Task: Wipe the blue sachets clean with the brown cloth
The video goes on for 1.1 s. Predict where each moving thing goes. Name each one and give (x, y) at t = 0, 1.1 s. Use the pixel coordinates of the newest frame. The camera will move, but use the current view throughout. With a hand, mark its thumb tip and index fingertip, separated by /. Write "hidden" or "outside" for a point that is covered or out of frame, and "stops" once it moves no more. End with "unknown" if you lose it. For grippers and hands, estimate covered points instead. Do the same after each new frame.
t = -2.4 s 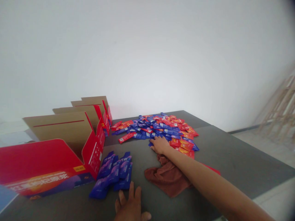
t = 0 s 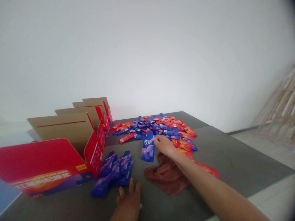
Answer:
blue sachet: (148, 149) (145, 172)
brown cloth: (168, 176) (179, 161)
left hand: (133, 208)/(139, 184) (133, 211)/(139, 191)
right hand: (154, 141)/(154, 145) (160, 153)/(155, 150)

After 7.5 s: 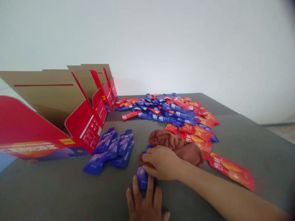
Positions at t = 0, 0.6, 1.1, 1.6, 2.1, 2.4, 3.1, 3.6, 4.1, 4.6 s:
right hand: (145, 167)/(146, 164) (145, 172)/(145, 169) (146, 158)/(147, 156) (148, 163)/(145, 161) (149, 173)/(144, 171) (149, 160)/(147, 157) (150, 157)/(149, 156) (148, 170)/(144, 168) (149, 160)/(147, 157) (148, 168)/(145, 165)

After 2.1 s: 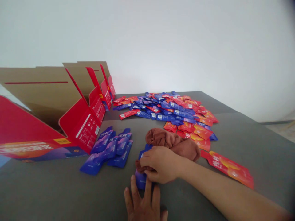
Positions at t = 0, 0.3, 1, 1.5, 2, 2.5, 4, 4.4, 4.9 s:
blue sachet: (142, 175) (144, 168) (144, 168) (142, 173) (144, 168) (142, 171) (141, 174) (144, 169) (142, 171)
brown cloth: (171, 145) (177, 145) (178, 145) (173, 146) (177, 145) (174, 145) (173, 145) (177, 145) (174, 145)
right hand: (148, 172)/(142, 170) (147, 159)/(145, 157) (148, 156)/(147, 155) (146, 169)/(142, 167) (147, 159)/(146, 156) (146, 167)/(143, 165) (146, 170)/(143, 167) (147, 160)/(146, 158) (146, 168)/(143, 166)

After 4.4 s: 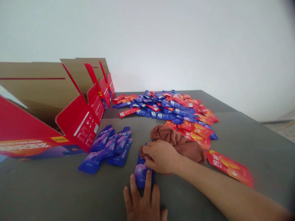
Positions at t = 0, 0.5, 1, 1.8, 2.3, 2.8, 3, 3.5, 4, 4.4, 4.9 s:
blue sachet: (143, 168) (141, 170) (143, 168) (143, 167) (143, 168) (141, 172) (143, 167) (141, 172) (143, 168) (140, 174) (143, 168)
brown cloth: (177, 144) (174, 144) (177, 143) (177, 143) (176, 143) (171, 143) (177, 143) (172, 144) (176, 143) (170, 144) (176, 143)
right hand: (147, 159)/(145, 157) (146, 167)/(143, 165) (147, 162)/(145, 159) (147, 158)/(146, 156) (147, 163)/(143, 159) (147, 168)/(143, 166) (147, 158)/(145, 155) (146, 170)/(143, 168) (147, 160)/(145, 157) (146, 171)/(144, 169) (147, 158)/(146, 155)

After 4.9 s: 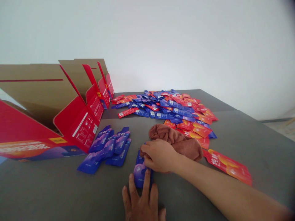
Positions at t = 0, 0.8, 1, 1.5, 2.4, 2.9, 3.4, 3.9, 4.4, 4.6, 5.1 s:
right hand: (146, 157)/(144, 155) (145, 160)/(144, 156) (145, 160)/(144, 156) (144, 164)/(142, 161) (145, 162)/(143, 159) (145, 168)/(142, 166) (145, 160)/(143, 157) (144, 167)/(141, 165) (146, 157)/(145, 155) (145, 160)/(144, 157) (144, 165)/(141, 163)

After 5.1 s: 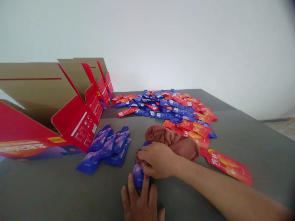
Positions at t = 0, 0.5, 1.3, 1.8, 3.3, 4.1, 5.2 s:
right hand: (143, 165)/(140, 162) (144, 163)/(142, 159) (146, 157)/(145, 155) (144, 168)/(142, 165) (143, 164)/(142, 161) (146, 156)/(145, 155) (146, 156)/(146, 154)

